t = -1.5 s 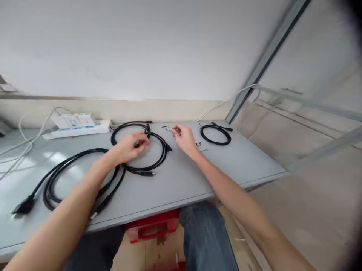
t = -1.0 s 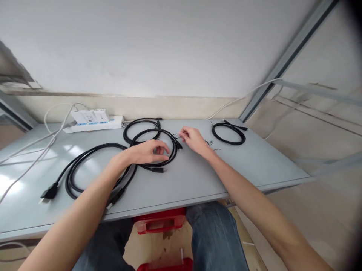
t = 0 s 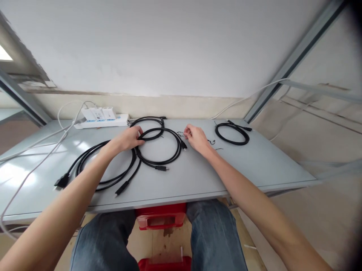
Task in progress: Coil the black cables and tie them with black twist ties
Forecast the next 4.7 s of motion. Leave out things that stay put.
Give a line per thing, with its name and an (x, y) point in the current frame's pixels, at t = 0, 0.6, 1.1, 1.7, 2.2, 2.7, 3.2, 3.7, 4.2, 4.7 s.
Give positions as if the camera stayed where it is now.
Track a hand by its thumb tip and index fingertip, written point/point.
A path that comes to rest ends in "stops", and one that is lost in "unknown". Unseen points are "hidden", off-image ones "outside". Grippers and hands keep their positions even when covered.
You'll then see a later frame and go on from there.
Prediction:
black twist tie: (182, 132) (186, 132) (187, 131) (190, 128) (188, 130) (190, 125) (187, 126) (184, 128) (176, 132) (177, 131)
left hand: (144, 142)/(142, 137) (145, 131)/(147, 125) (144, 132)/(147, 127) (143, 131)/(145, 125) (145, 132)/(146, 127) (144, 132)/(146, 126) (142, 132)/(144, 125) (141, 131)/(143, 125) (140, 131)/(142, 126) (146, 134)/(146, 128)
right hand: (186, 133)/(185, 135) (186, 136)/(184, 135) (177, 133)/(185, 132) (179, 130)/(189, 131) (179, 132)/(187, 132) (175, 127)/(189, 128) (176, 123)/(184, 131) (173, 130)/(183, 131) (168, 133)/(177, 134) (181, 138)/(178, 131)

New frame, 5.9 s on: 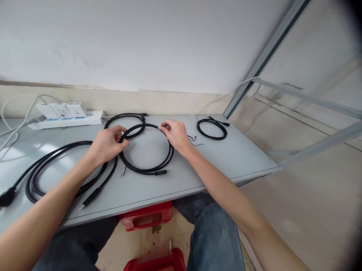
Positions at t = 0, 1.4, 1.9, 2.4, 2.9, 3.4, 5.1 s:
coiled black cable: (146, 149) (152, 163) (148, 176) (146, 176) (143, 180) (142, 181) (126, 125)
black twist tie: (162, 126) (159, 133) (142, 139) (142, 140) (145, 144) (145, 143) (169, 115)
left hand: (127, 141)/(127, 136) (133, 148)/(125, 150) (146, 149)/(141, 149) (147, 147)/(143, 152) (147, 149)/(144, 154) (147, 149)/(143, 154) (114, 127)/(96, 142)
right hand: (159, 125)/(160, 130) (158, 133)/(164, 137) (141, 142)/(148, 146) (144, 142)/(140, 141) (145, 144)/(146, 147) (144, 145)/(150, 147) (166, 113)/(166, 124)

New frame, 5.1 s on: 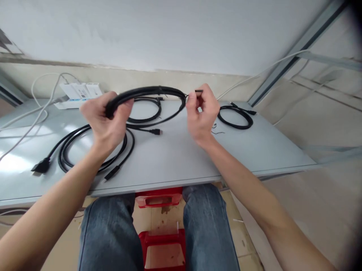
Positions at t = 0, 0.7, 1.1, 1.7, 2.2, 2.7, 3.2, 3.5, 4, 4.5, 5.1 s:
coiled black cable: (147, 104) (152, 122) (144, 125) (141, 120) (130, 113) (133, 115) (137, 120) stops
black twist tie: (195, 93) (183, 104) (171, 111) (171, 113) (169, 120) (165, 116) (165, 119) (166, 120) (167, 122) (162, 126) (162, 122)
left hand: (135, 105)/(117, 121) (154, 123)/(149, 126) (164, 135)/(166, 113) (169, 137)/(161, 133) (165, 133)/(158, 129) (164, 131)/(160, 127) (165, 135)/(161, 131) (165, 136)/(160, 134) (164, 137)/(160, 135) (164, 136)/(158, 136) (164, 134)/(158, 134)
right hand: (194, 89)/(190, 105) (174, 105)/(184, 112) (166, 112)/(171, 120) (167, 115)/(172, 119) (167, 118)/(176, 121) (163, 119)/(167, 122) (166, 121)/(168, 123) (167, 122)/(168, 122) (162, 117)/(170, 123) (162, 120)/(161, 129) (159, 123)/(163, 122)

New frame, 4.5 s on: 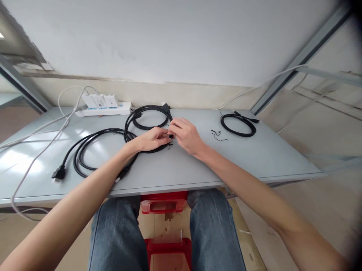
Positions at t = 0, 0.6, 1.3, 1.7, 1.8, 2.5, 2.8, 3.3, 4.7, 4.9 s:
black twist tie: (171, 132) (171, 129) (174, 121) (174, 126) (173, 126) (174, 121) (175, 121) (175, 121) (173, 122) (171, 122)
left hand: (172, 142)/(167, 142) (173, 140)/(167, 140) (172, 141)/(165, 139) (173, 142)/(166, 140) (173, 142)/(166, 140) (174, 141)/(164, 139) (174, 141)/(164, 139) (175, 138)/(167, 139) (168, 127)/(168, 125) (168, 127)/(171, 124)
right hand: (171, 128)/(170, 136) (168, 130)/(171, 129) (174, 128)/(173, 129) (176, 130)/(176, 129) (175, 130)/(177, 128) (170, 123)/(172, 124) (171, 123)/(173, 125) (173, 123)/(176, 125) (169, 126)/(174, 126) (168, 125)/(172, 125)

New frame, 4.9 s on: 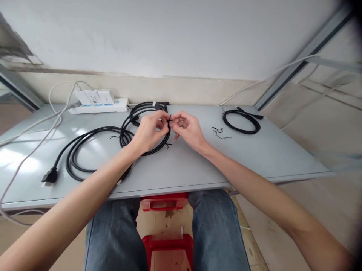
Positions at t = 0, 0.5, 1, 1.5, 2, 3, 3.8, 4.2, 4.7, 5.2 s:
coiled black cable: (145, 131) (146, 134) (146, 134) (146, 134) (146, 134) (184, 115) stops
small coiled black cable: (242, 121) (242, 121) (242, 121) (242, 121) (242, 121) (242, 121) (209, 113) (188, 108) (162, 115) (165, 118)
black twist tie: (170, 120) (170, 121) (173, 126) (176, 120) (191, 112) (235, 89) (265, 85) (242, 90) (237, 92) (250, 122)
thin bent black twist tie: (223, 137) (223, 137) (223, 137) (223, 137) (223, 137) hidden hidden (210, 132) (191, 137) (191, 137)
left hand: (167, 125)/(170, 121) (172, 126)/(168, 127) (167, 130)/(164, 131) (170, 124)/(164, 124) (160, 153)/(154, 153) (210, 117)/(208, 116) unknown
right hand: (166, 123)/(171, 122) (166, 121)/(171, 123) (168, 127)/(176, 127) (174, 109)/(182, 116) (191, 101)/(197, 107) (249, 93)/(242, 81) (275, 95)/(270, 76) (260, 95)/(250, 86) (251, 91)/(239, 86) (236, 121)/(245, 118)

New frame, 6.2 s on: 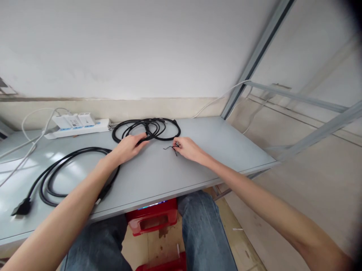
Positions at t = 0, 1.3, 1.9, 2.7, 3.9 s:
small coiled black cable: (143, 132) (138, 133) (133, 127) (140, 128) (136, 137)
black twist tie: (177, 145) (198, 121) (167, 129) hidden hidden
thin bent black twist tie: (170, 148) (194, 139) stops
curled black twist tie: (176, 149) (209, 142) stops
left hand: (149, 141)/(144, 144) (148, 140)/(144, 143) (146, 137)/(144, 137) (134, 120)/(133, 120) (143, 132)/(141, 129)
right hand: (175, 148)/(175, 149) (193, 126)/(193, 127) (161, 117)/(166, 125) (157, 121)/(168, 132) (153, 134)/(156, 129)

